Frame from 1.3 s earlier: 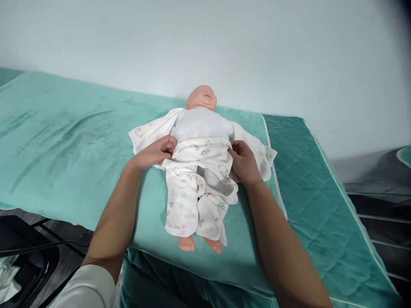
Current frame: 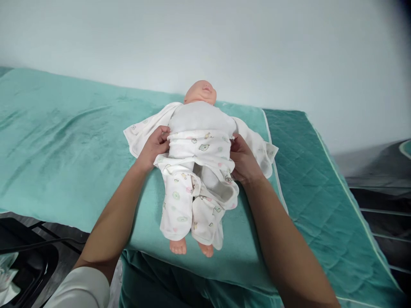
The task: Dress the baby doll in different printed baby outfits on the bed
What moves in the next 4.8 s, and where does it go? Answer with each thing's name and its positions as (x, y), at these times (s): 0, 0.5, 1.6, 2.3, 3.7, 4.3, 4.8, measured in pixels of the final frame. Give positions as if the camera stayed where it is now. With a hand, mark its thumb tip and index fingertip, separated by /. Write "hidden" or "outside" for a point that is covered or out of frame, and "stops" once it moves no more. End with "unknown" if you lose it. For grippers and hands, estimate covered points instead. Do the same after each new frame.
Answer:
white printed baby pants: (197, 181) (195, 181) (194, 178) (195, 175) (193, 170) stops
right hand: (219, 147)/(225, 137) (219, 145)/(225, 140) (206, 124)/(215, 131) (208, 120)/(211, 126) unknown

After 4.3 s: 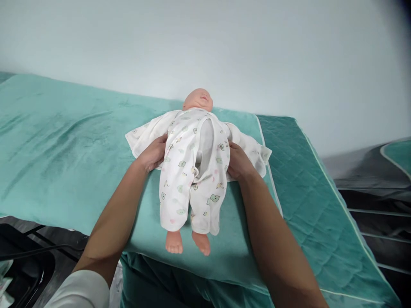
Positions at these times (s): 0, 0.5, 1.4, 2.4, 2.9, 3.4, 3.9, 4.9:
white printed baby pants: (194, 171) (196, 172) (194, 176) (191, 180) (191, 179) (193, 169) (190, 170) (189, 176)
left hand: (182, 144)/(182, 139) (181, 140)/(183, 138) (179, 132)/(183, 137) unknown
right hand: (213, 145)/(212, 143) (213, 147)/(212, 143) (211, 143)/(209, 144) (210, 142)/(210, 148) (208, 144)/(205, 142) (209, 142)/(208, 134) (217, 183)/(218, 168) (189, 251)/(178, 246)

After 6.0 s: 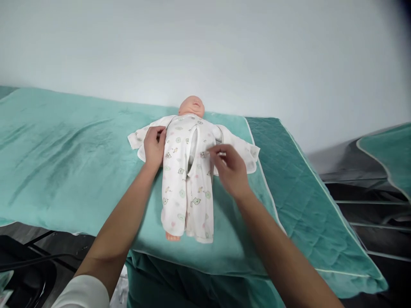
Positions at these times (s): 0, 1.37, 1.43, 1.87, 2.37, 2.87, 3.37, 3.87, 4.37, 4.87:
white printed baby pants: (188, 177) (186, 174) (186, 174) (189, 170) (194, 171) (195, 183) stops
white printed baby shirt: (232, 147) (236, 150) (237, 152) (234, 152) (235, 152) (233, 153) (233, 158) (226, 155) (202, 147) (194, 145)
left hand: (164, 130)/(166, 130) (168, 147)/(171, 138) (170, 155)/(172, 146) (180, 171)/(179, 166) (180, 161)/(180, 156) (161, 178)/(170, 182) (148, 172)/(152, 167) (152, 147)/(147, 148) (148, 138)/(140, 147) (191, 130)/(192, 137)
right hand: (213, 153)/(212, 153) (209, 158)/(207, 145) (208, 166)/(205, 153) (201, 173)/(196, 170) unknown

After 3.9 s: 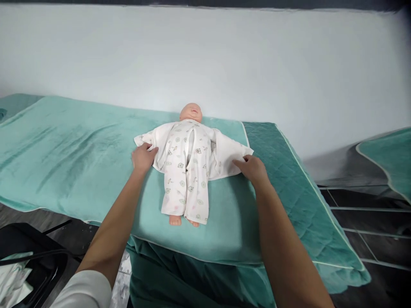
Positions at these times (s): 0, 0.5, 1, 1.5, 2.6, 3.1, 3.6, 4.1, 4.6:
white printed baby shirt: (221, 155) (196, 146) (191, 145) (193, 148) stops
left hand: (156, 148)/(151, 148) (152, 139)/(145, 147) (188, 132)/(189, 138) (191, 118)/(191, 120) (190, 122)/(191, 121) (190, 125)/(193, 124) (182, 129)/(190, 128) (190, 131)/(193, 131) (195, 131)/(192, 133)
right hand: (233, 159)/(238, 163) (200, 136)/(204, 144) (193, 124)/(199, 128) (200, 122)/(200, 125) (191, 127)/(192, 122) (198, 126)/(193, 127) (198, 130)/(190, 127) (194, 135)/(196, 133) (198, 130)/(198, 132)

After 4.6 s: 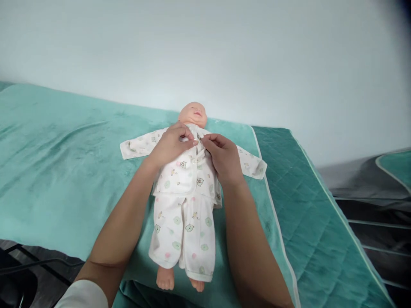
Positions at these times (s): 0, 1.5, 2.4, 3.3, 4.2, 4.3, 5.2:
left hand: (197, 142)/(193, 143) (191, 145)/(191, 149) (189, 148)/(194, 151) (198, 166)/(191, 167) (195, 162)/(189, 166) stops
right hand: (201, 141)/(200, 142) (190, 152)/(196, 144) (193, 158)/(202, 158) (202, 164)/(208, 173) (194, 169)/(198, 171) (195, 169)/(197, 171) (199, 159)/(204, 172)

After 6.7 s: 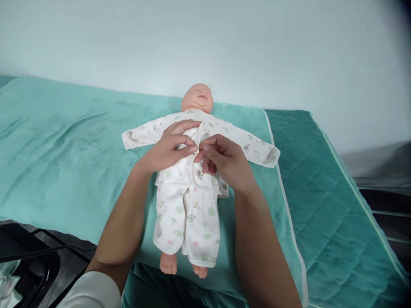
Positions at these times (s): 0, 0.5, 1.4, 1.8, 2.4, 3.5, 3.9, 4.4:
left hand: (201, 150)/(194, 155) (199, 152)/(194, 155) (195, 154)/(191, 155) (198, 147)/(205, 136) (195, 131)/(204, 117) (189, 136)/(195, 124) (168, 218)/(175, 200) (157, 244)/(159, 245)
right hand: (201, 143)/(202, 151) (199, 143)/(202, 151) (197, 150)/(199, 149) (199, 147)/(202, 148) (199, 143)/(198, 124) (197, 150)/(199, 126) (204, 232)/(208, 211) (177, 248)/(173, 245)

